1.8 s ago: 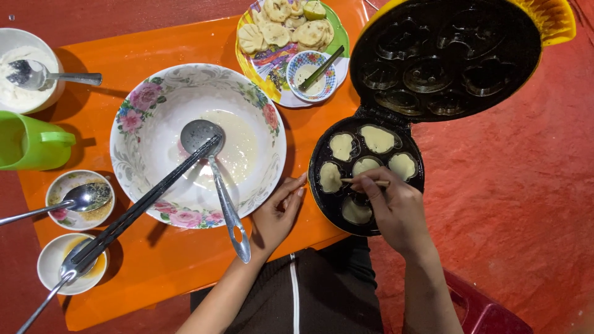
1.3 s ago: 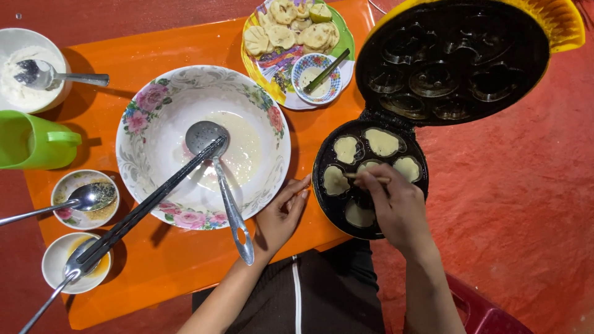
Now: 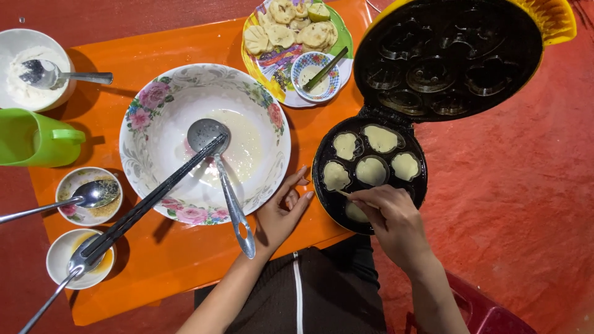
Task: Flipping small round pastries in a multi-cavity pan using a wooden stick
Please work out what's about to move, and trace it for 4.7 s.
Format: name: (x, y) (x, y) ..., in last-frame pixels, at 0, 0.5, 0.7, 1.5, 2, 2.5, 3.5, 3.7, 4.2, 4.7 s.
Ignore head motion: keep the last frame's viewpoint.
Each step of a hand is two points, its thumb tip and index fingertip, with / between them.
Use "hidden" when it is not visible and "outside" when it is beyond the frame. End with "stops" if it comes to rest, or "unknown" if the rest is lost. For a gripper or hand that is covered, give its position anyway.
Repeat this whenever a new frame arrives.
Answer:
thin wooden stick: (356, 199) (357, 196) (347, 196) (338, 194) (346, 195) (367, 185) (361, 177) (359, 183) (369, 171) (363, 169)
left hand: (310, 195)/(303, 167) (310, 195)/(303, 170) (309, 195)/(302, 170) (310, 195)/(303, 171) (309, 196)/(303, 172) (309, 195)/(304, 172) (309, 195)/(312, 187) (321, 211)/(318, 209) (324, 214)/(314, 197) (315, 203)/(304, 175)
right hand: (360, 193)/(353, 192) (356, 197)/(351, 194) (352, 202)/(345, 195) (344, 196)/(337, 195) (348, 198)/(342, 192) (363, 181)/(358, 186) (358, 173)/(352, 177) (359, 186)/(353, 183) (369, 174)/(366, 171) (364, 166)/(357, 166)

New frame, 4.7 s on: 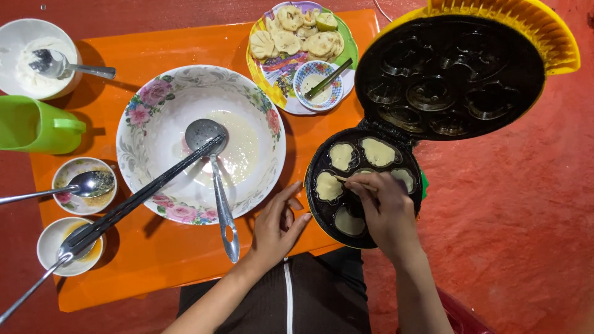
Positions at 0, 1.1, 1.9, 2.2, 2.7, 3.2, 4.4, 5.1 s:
thin wooden stick: (355, 184) (352, 184) (351, 208) (352, 203) (344, 196) (341, 204) (350, 198) (352, 200)
right hand: (356, 181)/(348, 180) (358, 188)/(347, 181) (352, 213)/(346, 209) (355, 208)/(346, 202) (352, 199)/(342, 196) (344, 207)/(336, 204) (346, 193)/(341, 192) (355, 196)/(347, 196)

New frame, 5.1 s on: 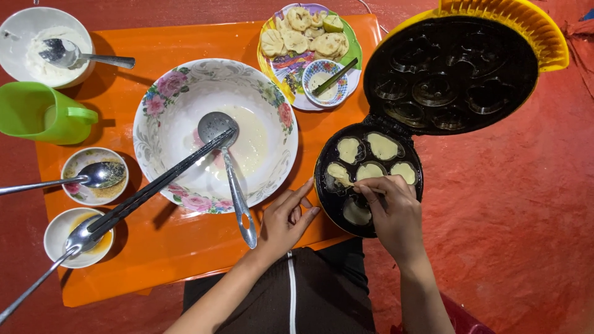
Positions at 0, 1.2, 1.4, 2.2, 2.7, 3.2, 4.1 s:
left hand: (315, 209)/(310, 181) (308, 204)/(300, 181) (310, 203)/(305, 188) (318, 212)/(307, 205) stops
right hand: (366, 183)/(358, 183) (364, 191)/(358, 186) (362, 190)/(356, 187) (363, 196)/(356, 191) (362, 190)/(354, 187) (363, 194)/(356, 193) (363, 184)/(355, 183)

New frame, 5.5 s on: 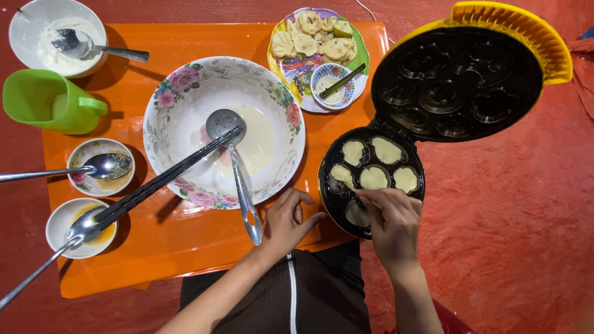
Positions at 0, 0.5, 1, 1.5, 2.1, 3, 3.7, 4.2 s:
thin wooden stick: (358, 193) (356, 190) (354, 182) (354, 173) (352, 195) (360, 189) hidden hidden
small pale pastry: (343, 174) (342, 174) (341, 173) (342, 172) (336, 183) (342, 193) (338, 196) (346, 188)
right hand: (363, 195)/(357, 194) (361, 190)/(356, 187) (358, 186)/(352, 185) (356, 181)/(351, 179) (358, 201)/(354, 198) (376, 192)/(361, 192) (341, 210)/(341, 217) (362, 198)/(362, 198)

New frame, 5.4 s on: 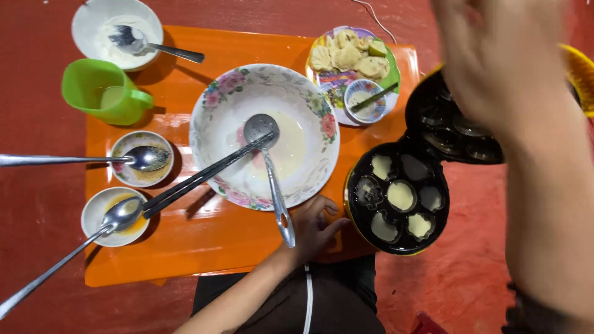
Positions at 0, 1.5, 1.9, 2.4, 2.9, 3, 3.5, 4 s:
left hand: (347, 220)/(336, 213) (354, 224)/(347, 186) (352, 224)/(341, 181) stops
right hand: outside/(529, 64) (379, 206)/(382, 220) stops

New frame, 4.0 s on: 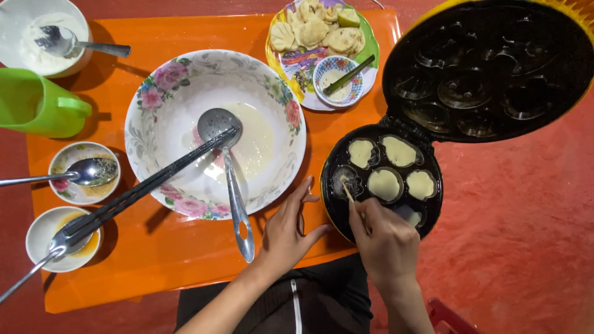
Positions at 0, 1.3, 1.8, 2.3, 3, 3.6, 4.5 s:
thin wooden stick: (349, 195) (352, 188) (357, 189) (357, 197) (355, 198) (357, 189) (354, 178)
right hand: (351, 203)/(359, 217) (355, 200)/(363, 213) (359, 201)/(367, 216) (362, 208)/(368, 220) (358, 207)/(363, 219) (360, 199)/(366, 212) (359, 186)/(364, 200)

